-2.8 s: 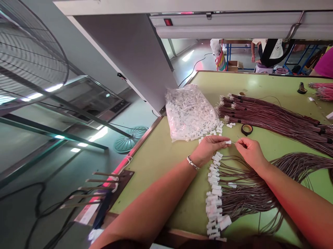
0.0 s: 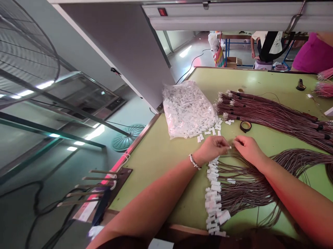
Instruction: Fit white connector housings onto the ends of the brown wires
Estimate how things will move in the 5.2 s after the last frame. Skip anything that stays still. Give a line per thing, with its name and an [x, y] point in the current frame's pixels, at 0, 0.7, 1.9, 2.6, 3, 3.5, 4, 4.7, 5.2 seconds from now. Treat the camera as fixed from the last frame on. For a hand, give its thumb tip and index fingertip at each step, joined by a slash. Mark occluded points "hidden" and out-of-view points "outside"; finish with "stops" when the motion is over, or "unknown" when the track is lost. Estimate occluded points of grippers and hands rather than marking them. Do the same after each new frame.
white connector housing: hidden [220, 137] [225, 138] [227, 143] [226, 143] [227, 144] [226, 142] [228, 144] [222, 148]
single brown wire: [234, 141] [232, 138] [232, 140] [232, 143] [231, 143] [232, 144] [231, 142] [231, 144] [231, 150]
left hand: [232, 152]/[229, 152] [219, 137]/[222, 138] [227, 143]/[228, 137] [230, 145]/[229, 144] [229, 145]/[228, 144] [229, 146]/[228, 145] [229, 142]/[227, 143] [231, 145]/[229, 145] [224, 144]/[224, 145]
right hand: [233, 142]/[235, 147] [233, 140]/[233, 143] [234, 141]/[235, 147] [230, 143]/[234, 149] [232, 143]/[235, 149] [232, 142]/[233, 149] [233, 143]/[231, 144] [231, 144]/[231, 149] [244, 129]/[241, 134]

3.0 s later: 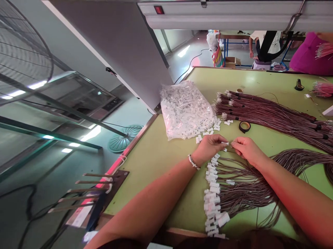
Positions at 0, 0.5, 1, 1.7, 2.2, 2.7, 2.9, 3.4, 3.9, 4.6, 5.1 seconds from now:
black tape roll: [244, 127] [244, 127] [244, 127] [244, 127] [244, 127] [244, 127] [244, 127] [244, 127] [244, 127] [245, 126] [244, 158]
brown wire bundle with white connectors: [285, 161] [285, 161] [285, 161] [285, 161] [285, 161] [271, 173] [267, 166] [280, 165] [280, 158] [271, 162] [277, 152]
white connector housing: [225, 143] [226, 144] [225, 142] [227, 145] [221, 149] hidden hidden hidden hidden hidden hidden
single brown wire: [231, 144] [231, 144] [230, 142] [230, 144] [231, 151] hidden hidden hidden hidden hidden hidden
left hand: [228, 145]/[227, 144] [228, 146]/[227, 145] [228, 142]/[227, 143] [230, 145]/[228, 145] [223, 145]/[223, 145] [233, 164]/[231, 162] [243, 170]/[232, 167] [242, 176]/[237, 168] [243, 177]/[238, 164] [233, 168]/[232, 166] [237, 152]/[237, 150]
right hand: [231, 143]/[234, 149] [231, 142]/[233, 149] [232, 143]/[230, 145] [231, 144]/[230, 149] [244, 129]/[240, 134] [272, 197]/[261, 167] [256, 176]/[257, 163] [261, 198]/[254, 163] [255, 161]/[253, 159] [254, 129]/[248, 127] [247, 163]/[250, 171]

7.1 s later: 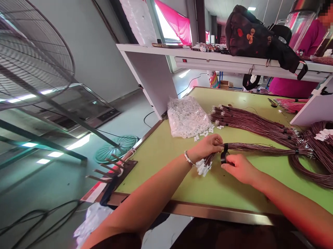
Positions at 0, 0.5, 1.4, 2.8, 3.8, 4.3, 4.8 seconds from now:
black tape roll: [224, 158] hidden hidden [246, 154] stops
brown wire bundle with white connectors: [250, 148] [257, 149] [252, 146] outside hidden hidden hidden
brown wire bundle with metal terminals: hidden hidden hidden hidden [250, 140] [258, 142] [257, 140]
left hand: [222, 150]/[222, 144] [222, 151]/[225, 148] [227, 146]/[227, 146] [228, 150]/[229, 153] [208, 132]/[208, 127] [217, 145]/[215, 146] [214, 142]/[214, 145]
right hand: [222, 165]/[230, 171] [229, 130]/[232, 141] [219, 181]/[223, 186] outside [227, 145]/[229, 144] [226, 141]/[226, 144] [224, 140]/[225, 143]

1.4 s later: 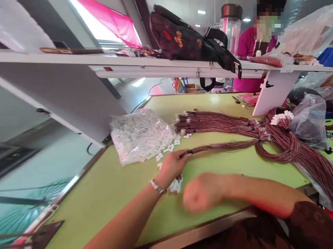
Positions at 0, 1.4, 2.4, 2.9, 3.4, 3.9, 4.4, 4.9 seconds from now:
brown wire bundle with white connectors: [221, 147] [278, 125] hidden hidden hidden hidden hidden [265, 119]
brown wire bundle with metal terminals: hidden hidden [219, 141] [226, 140] stops
strip of black tape: hidden hidden [195, 152] [193, 153] [190, 151] [189, 151] [186, 146] [191, 146]
left hand: [194, 155]/[195, 155] [197, 158]/[200, 161] [164, 147]/[165, 141] [186, 156]/[184, 157] [181, 154]/[183, 156] [181, 153]/[182, 156] [180, 152]/[182, 154] [183, 154]/[185, 153]
right hand: [188, 200]/[195, 203] [288, 120]/[287, 119] [197, 152]/[199, 150] [196, 149]/[196, 152] [193, 148]/[195, 150] [193, 148]/[195, 151] [185, 145]/[188, 148] [189, 147]/[191, 150]

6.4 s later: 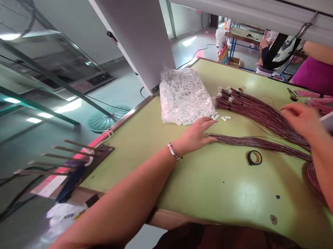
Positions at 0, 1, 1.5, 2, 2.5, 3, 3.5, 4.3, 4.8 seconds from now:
brown wire bundle with metal terminals: [255, 143] [251, 141] [255, 143] [259, 144] [259, 143] [263, 143] stops
white connector housing: hidden hidden hidden hidden hidden hidden [215, 133] [216, 140] [216, 142]
left hand: [216, 136]/[218, 123] [188, 115]/[191, 118] unknown
right hand: [272, 121]/[269, 124] [253, 129]/[252, 131] [229, 144]/[226, 145] [230, 143]/[229, 144] [221, 148]/[221, 150] [226, 144]/[225, 146] [228, 140]/[222, 137] [229, 144]/[224, 147] [228, 144]/[225, 149]

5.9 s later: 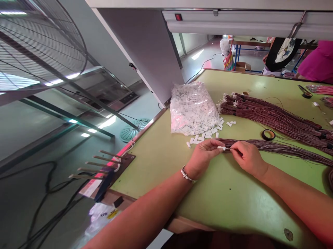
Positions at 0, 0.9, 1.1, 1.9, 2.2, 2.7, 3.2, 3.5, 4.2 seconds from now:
white connector housing: [222, 148] [225, 152] [224, 152] [224, 153] [225, 155] [225, 151] stops
left hand: [224, 150]/[222, 148] [227, 155]/[223, 156] [225, 154]/[221, 153] [227, 156]/[223, 158] [228, 157]/[223, 159] [227, 152]/[227, 146] [227, 153]/[224, 152] [230, 155]/[226, 155] [227, 152]/[225, 156]

